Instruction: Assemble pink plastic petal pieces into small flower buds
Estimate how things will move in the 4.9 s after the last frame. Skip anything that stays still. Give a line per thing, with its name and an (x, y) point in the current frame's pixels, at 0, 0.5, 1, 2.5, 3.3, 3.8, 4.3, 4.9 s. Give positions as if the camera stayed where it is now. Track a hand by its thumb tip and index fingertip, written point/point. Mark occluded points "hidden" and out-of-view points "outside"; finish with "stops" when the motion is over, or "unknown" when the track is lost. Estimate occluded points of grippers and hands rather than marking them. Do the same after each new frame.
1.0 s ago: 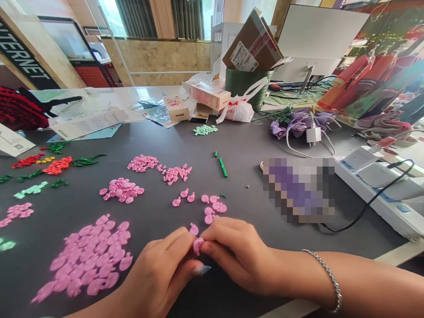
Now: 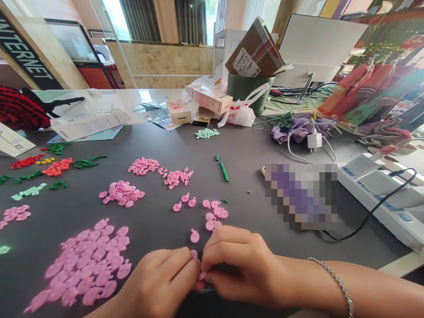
round pink plastic petal: (202, 276) (202, 275) (202, 266) (205, 271) (203, 272) (201, 274) (201, 275) (201, 278)
left hand: (187, 274)/(196, 287) (197, 276)/(193, 296) (195, 270)/(196, 282) (196, 277)/(200, 285) (197, 278)/(200, 288) (203, 281)/(201, 288) (202, 281)/(201, 291) (205, 302)/(205, 290)
right hand: (208, 273)/(207, 282) (208, 269)/(209, 277) (207, 265)/(205, 270) (212, 264)/(207, 279) (212, 267)/(207, 279) (211, 270)/(207, 280) (210, 271)/(206, 281) (210, 276)/(206, 284)

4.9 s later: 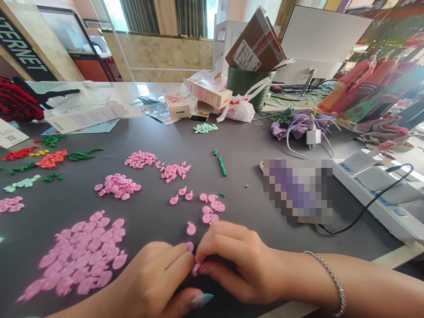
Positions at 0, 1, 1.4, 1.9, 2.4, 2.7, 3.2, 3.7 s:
round pink plastic petal: (196, 269) (196, 265) hidden hidden hidden (203, 249) (206, 246) (206, 246)
left hand: (199, 290)/(200, 279) (197, 279)/(188, 280) (189, 277)/(185, 289) (179, 290)/(175, 309) (176, 279)/(172, 310) (175, 281)/(174, 306) (185, 258)/(175, 279) (174, 249)/(176, 259)
right hand: (205, 266)/(200, 273) (201, 265)/(199, 274) (198, 272)/(196, 275) (193, 272)/(194, 263) (193, 270)/(193, 269) (196, 252)/(199, 253) (191, 176)/(187, 175) (149, 161)/(146, 160)

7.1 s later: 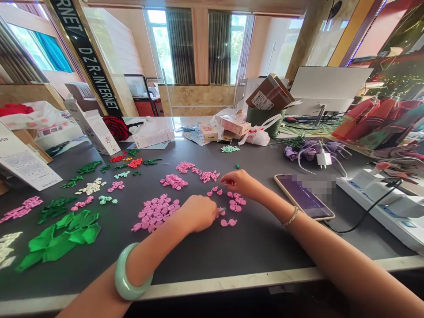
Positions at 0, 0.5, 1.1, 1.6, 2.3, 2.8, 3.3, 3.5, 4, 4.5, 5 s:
left hand: (220, 208)/(209, 218) (221, 202)/(209, 213) (228, 196)/(210, 217) (234, 190)/(209, 214) (223, 181)/(210, 186) (222, 186)/(211, 187) (217, 186)/(211, 184) (216, 183)/(210, 182) (219, 168)/(215, 181) (225, 172)/(222, 184) (228, 173)/(228, 183)

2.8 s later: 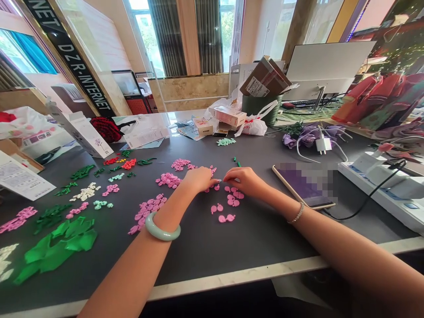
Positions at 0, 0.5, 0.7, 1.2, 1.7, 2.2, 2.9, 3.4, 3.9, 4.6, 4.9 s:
small pink plastic bud piece: hidden hidden hidden (214, 168) (220, 171) (222, 171) (219, 169) (221, 172) (223, 173) stops
left hand: (219, 182)/(208, 183) (214, 181)/(208, 180) (213, 178)/(207, 178) (214, 163)/(211, 177) (221, 167)/(218, 180) (224, 168)/(224, 178) (219, 164)/(220, 173) (220, 169)/(221, 174) (222, 170)/(222, 173) stops
right hand: (230, 181)/(223, 184) (230, 180)/(224, 184) (229, 180)/(224, 185) (227, 181)/(222, 185) (226, 178)/(221, 181) (227, 176)/(224, 177) (229, 174)/(226, 175) (231, 176)/(226, 179) (226, 176)/(226, 175) (226, 175)/(227, 173) (227, 174)/(229, 173)

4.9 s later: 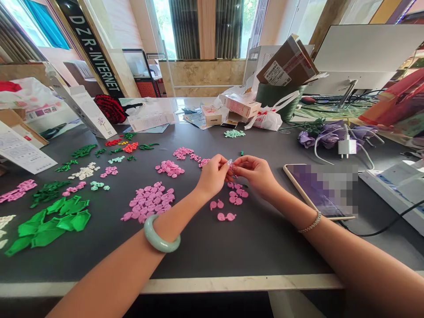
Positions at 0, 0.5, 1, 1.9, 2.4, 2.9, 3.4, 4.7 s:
left hand: (229, 164)/(229, 168) (229, 164)/(229, 169) (228, 165)/(227, 169) (229, 165)/(228, 171) (230, 164)/(229, 170) (232, 165)/(230, 171) (232, 164)/(230, 172) (235, 157)/(227, 168)

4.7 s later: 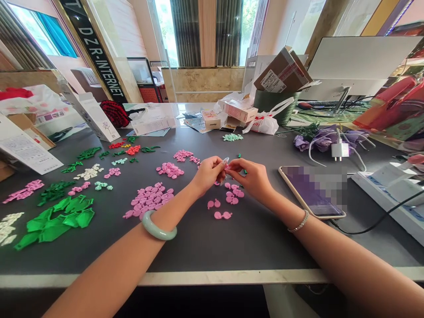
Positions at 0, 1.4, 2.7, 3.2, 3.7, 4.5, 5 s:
tiny pink plastic connector: (226, 169) (230, 163) (230, 170) (232, 165) (234, 164) (226, 169) (226, 169)
small pink plastic bud piece: (223, 165) (227, 161) (218, 161) (217, 159) (222, 164) (224, 168) (224, 168)
left hand: (231, 159)/(224, 169) (233, 158)/(230, 167) (221, 158)/(218, 159) (221, 156)/(218, 161) (227, 161)/(221, 164) (234, 172)/(222, 166) (230, 174)/(222, 165)

